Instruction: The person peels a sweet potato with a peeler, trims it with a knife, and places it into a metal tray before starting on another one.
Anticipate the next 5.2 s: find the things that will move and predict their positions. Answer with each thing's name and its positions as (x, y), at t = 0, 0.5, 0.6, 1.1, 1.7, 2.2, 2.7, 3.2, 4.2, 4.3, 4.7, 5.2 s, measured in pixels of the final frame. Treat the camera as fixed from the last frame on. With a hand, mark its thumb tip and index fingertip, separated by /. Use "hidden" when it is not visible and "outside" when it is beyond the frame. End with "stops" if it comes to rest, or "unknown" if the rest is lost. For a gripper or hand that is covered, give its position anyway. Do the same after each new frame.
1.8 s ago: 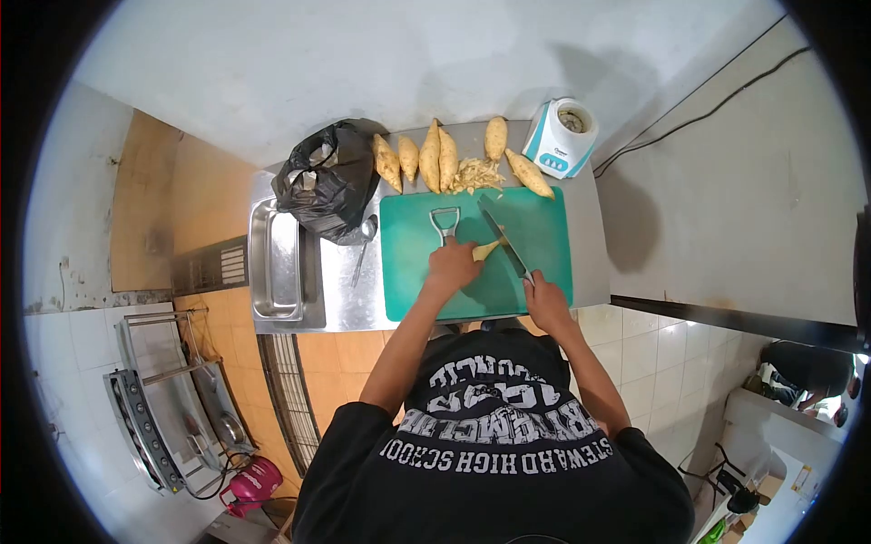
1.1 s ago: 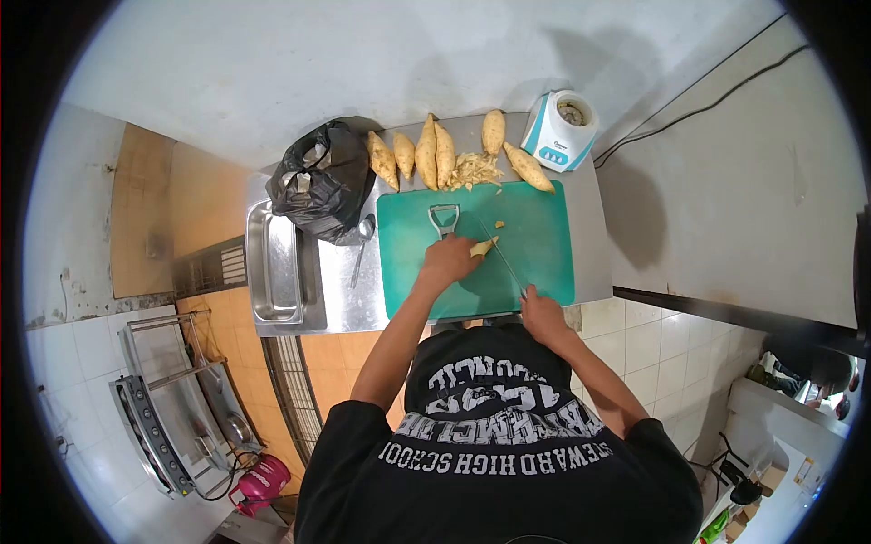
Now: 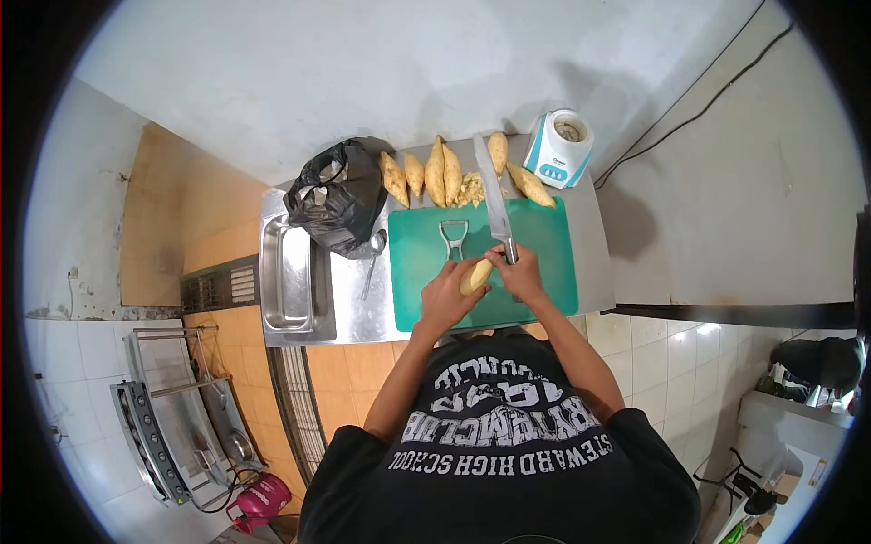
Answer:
peeled sweet potato: (475, 277) (471, 276) (466, 283) (424, 262) (417, 263) (417, 263) (419, 263) (424, 282) (452, 242) (450, 241) (441, 244) (428, 237)
large kitchen knife: (497, 208) (497, 213) (491, 208) (543, 245) stops
white Y-shaped peeler: (453, 241) (453, 241) (453, 241) (453, 241) (453, 241) (453, 241) (452, 239) (486, 242) (462, 231) (462, 231) (459, 239) (463, 250)
left hand: (487, 286)/(476, 262) (478, 279)/(470, 255) (465, 273)/(481, 267) (432, 274)/(412, 246) (425, 275)/(403, 248) (427, 274)/(402, 247) (428, 261)/(411, 242) (408, 258)/(438, 253) (426, 222)/(445, 214) (425, 224)/(443, 214) (415, 229)/(437, 216) (403, 227)/(421, 215)
right hand: (486, 251)/(491, 247) (489, 243)/(496, 254) (491, 241)/(500, 251) (548, 274)/(560, 265) (494, 246)/(493, 240) (484, 193)/(483, 188) (444, 265)/(460, 222) (481, 251)/(490, 226) (477, 246)/(469, 212) (477, 247)/(466, 212) (471, 256)/(454, 225) (471, 270)/(453, 241)

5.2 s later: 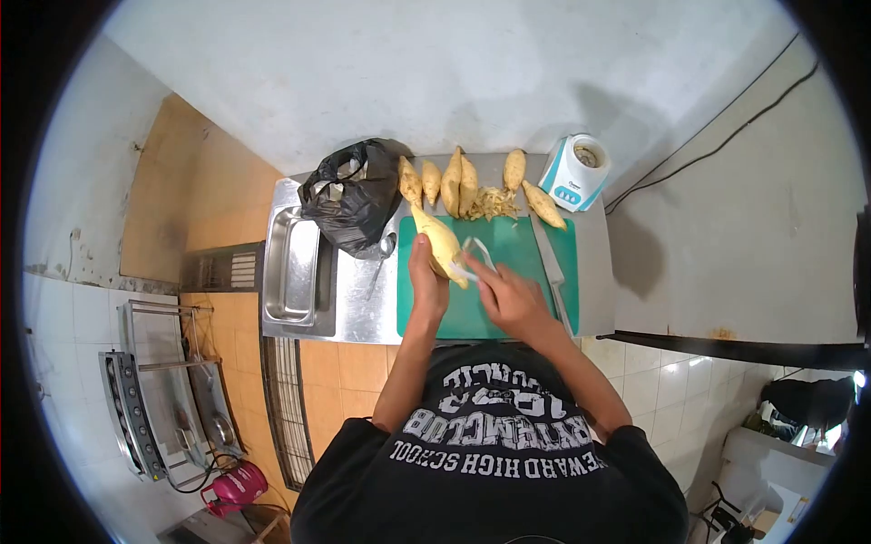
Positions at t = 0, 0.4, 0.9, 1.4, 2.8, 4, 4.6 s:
peeled sweet potato: (441, 246) (424, 250) (442, 256) (439, 253) (436, 267) (425, 276) (425, 276)
white Y-shaped peeler: (475, 262) (482, 297) (459, 246) (468, 268) (521, 252) hidden (513, 245)
left hand: (418, 233)/(436, 223) (397, 237)/(417, 226) (410, 232)/(440, 227) (413, 233)/(437, 231) (445, 276)/(424, 248) (485, 317)/(485, 295) (488, 232)/(486, 222)
right hand: (481, 283)/(467, 253) (490, 313)/(474, 287) (469, 262)/(457, 231) (479, 284)/(463, 257) (498, 284)/(500, 263) (491, 263)/(488, 228) (520, 265)/(524, 235)

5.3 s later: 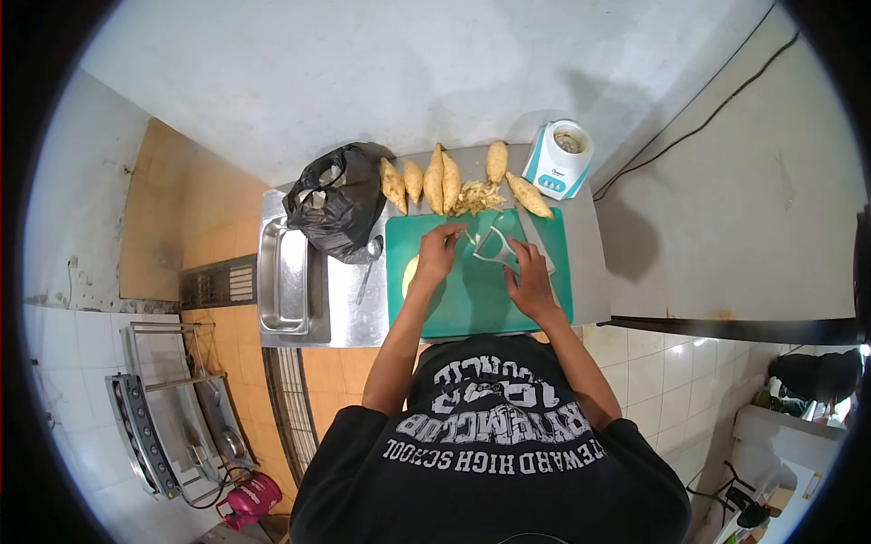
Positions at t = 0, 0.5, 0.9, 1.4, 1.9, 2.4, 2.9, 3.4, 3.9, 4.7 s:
peeled sweet potato: (410, 275) (410, 275) (417, 276) (417, 274) (420, 268) (424, 269) (435, 258) (459, 264) (439, 260) (295, 289)
white Y-shaped peeler: (495, 249) (488, 294) (496, 300) stops
left hand: (460, 227)/(463, 222) (456, 238)/(448, 243) (422, 294)/(404, 272) (425, 294)/(402, 269) (429, 279)/(408, 252) (419, 255)/(432, 254) (448, 278)/(429, 243) (454, 305)/(448, 286) (441, 291)/(421, 251) (305, 314)/(292, 280)
right hand: (509, 266)/(511, 235) (502, 298)/(495, 271) (481, 287)/(463, 255) (476, 248)/(467, 209) (480, 265)/(466, 237) (416, 249)/(429, 215) (435, 227)/(439, 226) (484, 214)/(475, 225) (421, 272)/(447, 241) (298, 307)/(304, 271)

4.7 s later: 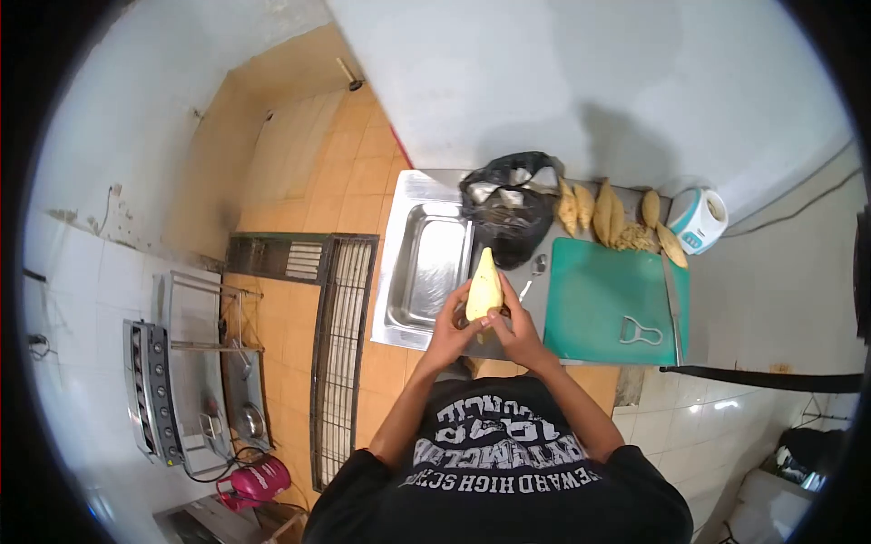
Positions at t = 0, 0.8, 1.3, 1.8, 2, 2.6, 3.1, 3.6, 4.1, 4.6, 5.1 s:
peeled sweet potato: (485, 288) (419, 266) stops
long sweet potato: (616, 218) (616, 218) (616, 218) (616, 218) (616, 218) (607, 216) (613, 216) (618, 261) (635, 294) (626, 309) (604, 291)
left hand: (487, 319)/(471, 278) (408, 295)/(396, 265) (448, 286)/(452, 278) (568, 305)/(571, 294) (611, 315)/(613, 302) (588, 303)/(586, 291) (596, 284)/(597, 274) (610, 249)/(602, 240) (629, 271)/(644, 288) (627, 283)/(638, 304) (605, 275)/(615, 273)
right hand: (489, 310)/(499, 272) (413, 271)/(429, 245) (488, 292)/(488, 280) (621, 292)/(616, 283) (642, 280)/(637, 273) (604, 208)/(617, 197) (610, 205)/(619, 199) (627, 250)/(616, 242) (653, 265)/(644, 264) (655, 278)/(649, 268) (634, 336)/(634, 307)

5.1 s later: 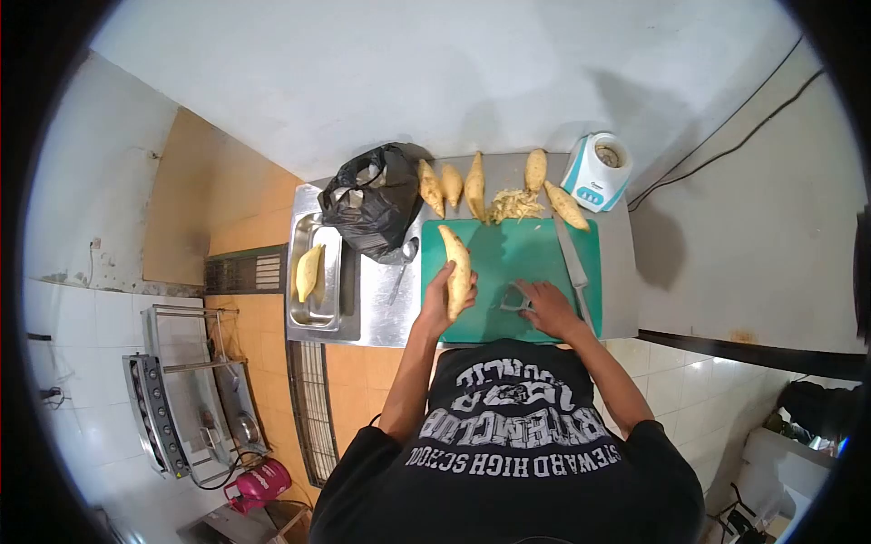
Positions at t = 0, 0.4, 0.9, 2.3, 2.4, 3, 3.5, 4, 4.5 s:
white Y-shaped peeler: (519, 299) (503, 243) (490, 240) (477, 225) (480, 240) (483, 247) (482, 232) (472, 232) (476, 228)
long sweet potato: (457, 272) (484, 260) (476, 248) (463, 243) (459, 246) (463, 252) (471, 259) (464, 261) (454, 243)
left hand: (448, 257)/(468, 251) (472, 244)/(488, 245) (466, 241)/(471, 223) (462, 251)/(456, 219) (459, 253)/(452, 221) (460, 257)/(455, 228) (464, 263)/(462, 234) (457, 261)/(455, 232) (445, 243)/(445, 214)
right hand: (523, 313)/(514, 283) (505, 250)/(502, 218) (495, 249)/(491, 219) (485, 242)/(475, 212) (486, 258)/(476, 230) (492, 266)/(481, 235) (492, 254)/(482, 223) (484, 247)/(471, 216) (485, 248)/(475, 214)

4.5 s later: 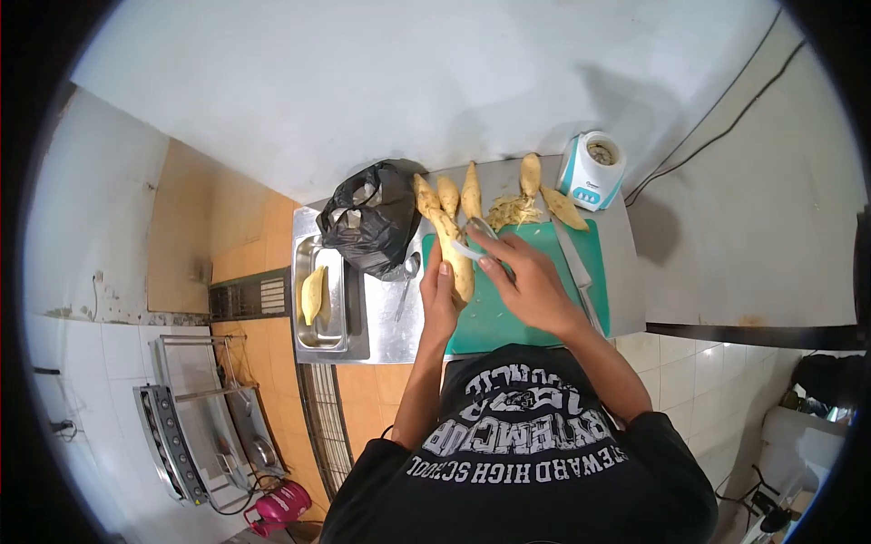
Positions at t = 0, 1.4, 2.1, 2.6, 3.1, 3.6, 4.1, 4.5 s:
white Y-shaped peeler: (475, 241) (475, 264) (473, 265) (522, 282) (527, 280) (491, 274) (395, 303) (430, 284)
long sweet potato: (455, 256) (445, 244) (440, 239) (421, 261) (456, 281) (487, 296) (397, 329) (432, 311)
metal spoon: (408, 280) (408, 280) (408, 280) (408, 280) (408, 280) (408, 280) (404, 273) (466, 252)
left hand: (446, 257)/(443, 228) (429, 252)/(440, 228) (426, 250)/(426, 220) (404, 262)/(412, 240) (479, 286)/(467, 273) (499, 313)/(501, 291) (417, 347)/(409, 312) (444, 337)/(443, 295)
right hand: (486, 260)/(473, 227) (483, 281)/(471, 250) (482, 281)/(471, 253) (525, 279)/(530, 276) (542, 266)/(520, 279) (506, 267)/(496, 271) (409, 261)/(411, 246) (504, 236)/(495, 234)

